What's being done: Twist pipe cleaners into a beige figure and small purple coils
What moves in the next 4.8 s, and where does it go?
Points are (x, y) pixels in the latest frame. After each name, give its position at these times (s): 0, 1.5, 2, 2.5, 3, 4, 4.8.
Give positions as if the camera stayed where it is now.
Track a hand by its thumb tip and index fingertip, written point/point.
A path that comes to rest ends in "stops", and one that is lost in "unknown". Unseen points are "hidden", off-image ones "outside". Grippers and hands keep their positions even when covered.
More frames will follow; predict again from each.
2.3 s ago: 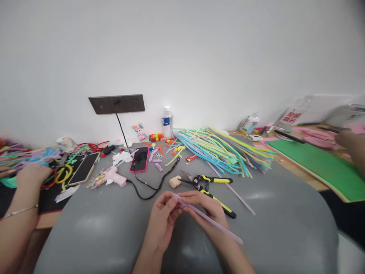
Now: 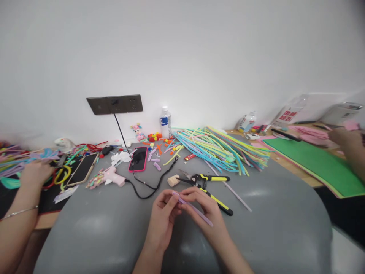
purple pipe cleaner folded into a coil: (191, 206) (191, 203) (181, 199) (187, 208) (194, 222) (195, 213) (195, 208)
left hand: (179, 195)/(177, 196) (182, 202)/(180, 198) (179, 197)/(178, 196) (185, 202)/(186, 200) (195, 220)/(195, 224) (195, 218)/(191, 216) (188, 212)/(187, 215)
right hand: (183, 204)/(181, 204) (185, 201)/(184, 205) (186, 201)/(188, 206) (189, 209)/(189, 212) (194, 223)/(198, 224) (193, 213)/(195, 215) (194, 208)/(195, 208)

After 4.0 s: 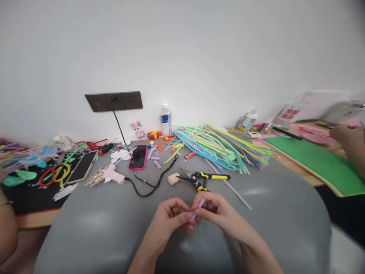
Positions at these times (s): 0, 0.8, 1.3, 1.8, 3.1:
purple pipe cleaner folded into a coil: (196, 212) (195, 207) (183, 201) (187, 205) (194, 211)
left hand: (195, 217)/(191, 214) (189, 211)/(187, 214) (184, 202)/(184, 200) (190, 207)/(189, 209) (189, 215)/(192, 216)
right hand: (193, 211)/(195, 213) (195, 207)/(196, 207) (190, 204)/(193, 208) (193, 218)/(196, 219) (188, 211)/(192, 217)

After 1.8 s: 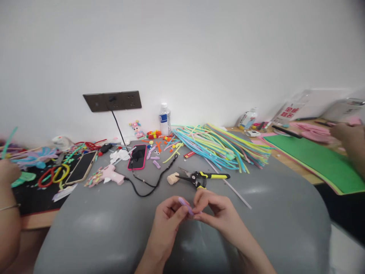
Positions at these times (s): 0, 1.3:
purple pipe cleaner folded into a coil: (186, 205) (194, 211)
left hand: (190, 207)/(189, 209) (189, 214)/(192, 216)
right hand: (192, 218)/(196, 219) (188, 211)/(192, 217)

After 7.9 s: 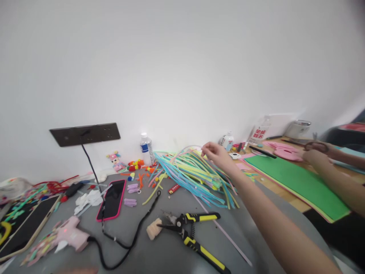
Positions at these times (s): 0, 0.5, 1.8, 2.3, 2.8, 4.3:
long purple pipe cleaner: (191, 147) (201, 140) (161, 163) (146, 162) (143, 165) (170, 148)
bunch of pastel pipe cleaners: (197, 176) (197, 176) (197, 176) (203, 172) (202, 168) (200, 176)
right hand: (202, 149)/(202, 153) (188, 153)/(191, 156) (162, 178)/(161, 179) (182, 184)/(181, 178) (192, 161)/(191, 169) (198, 174)/(194, 164)

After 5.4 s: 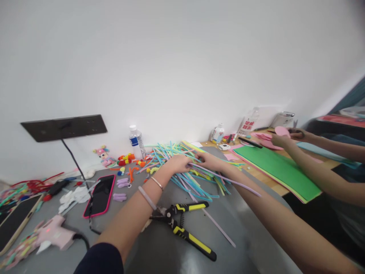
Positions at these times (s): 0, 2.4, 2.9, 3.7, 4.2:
long purple pipe cleaner: (224, 178) (41, 87) (143, 115) (165, 186) (207, 231)
bunch of pastel pipe cleaners: hidden (188, 167) (187, 176) stops
long purple pipe cleaner: hidden (150, 137) (184, 155) (186, 181) (186, 181)
left hand: (188, 168)/(190, 168) (106, 114)/(102, 119) (163, 143)/(162, 146) (166, 225)/(171, 241) (132, 248)/(133, 244)

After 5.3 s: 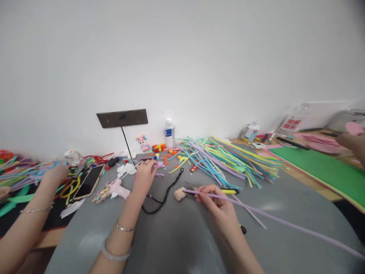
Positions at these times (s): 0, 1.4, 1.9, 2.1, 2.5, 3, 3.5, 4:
purple pipe cleaner folded into a coil: hidden (182, 201) (185, 202) (184, 204) (187, 201) (158, 166) stops
long purple pipe cleaner: (268, 215) (246, 206) (269, 231) (271, 230) (249, 239) (259, 231) (270, 238) (267, 238)
left hand: (156, 168)/(160, 167) (176, 205)/(179, 206) (177, 211)/(183, 213) (178, 214)/(184, 214) (180, 210)/(186, 211) (160, 169)/(161, 166) (199, 216)/(193, 224) (190, 205)/(185, 212)
right hand: (201, 192)/(202, 194) (189, 199)/(189, 200) (189, 199)/(192, 205) (190, 201)/(191, 202) (195, 201)/(195, 206) (204, 197)/(204, 202) (197, 213)/(198, 219) (195, 208)/(193, 211)

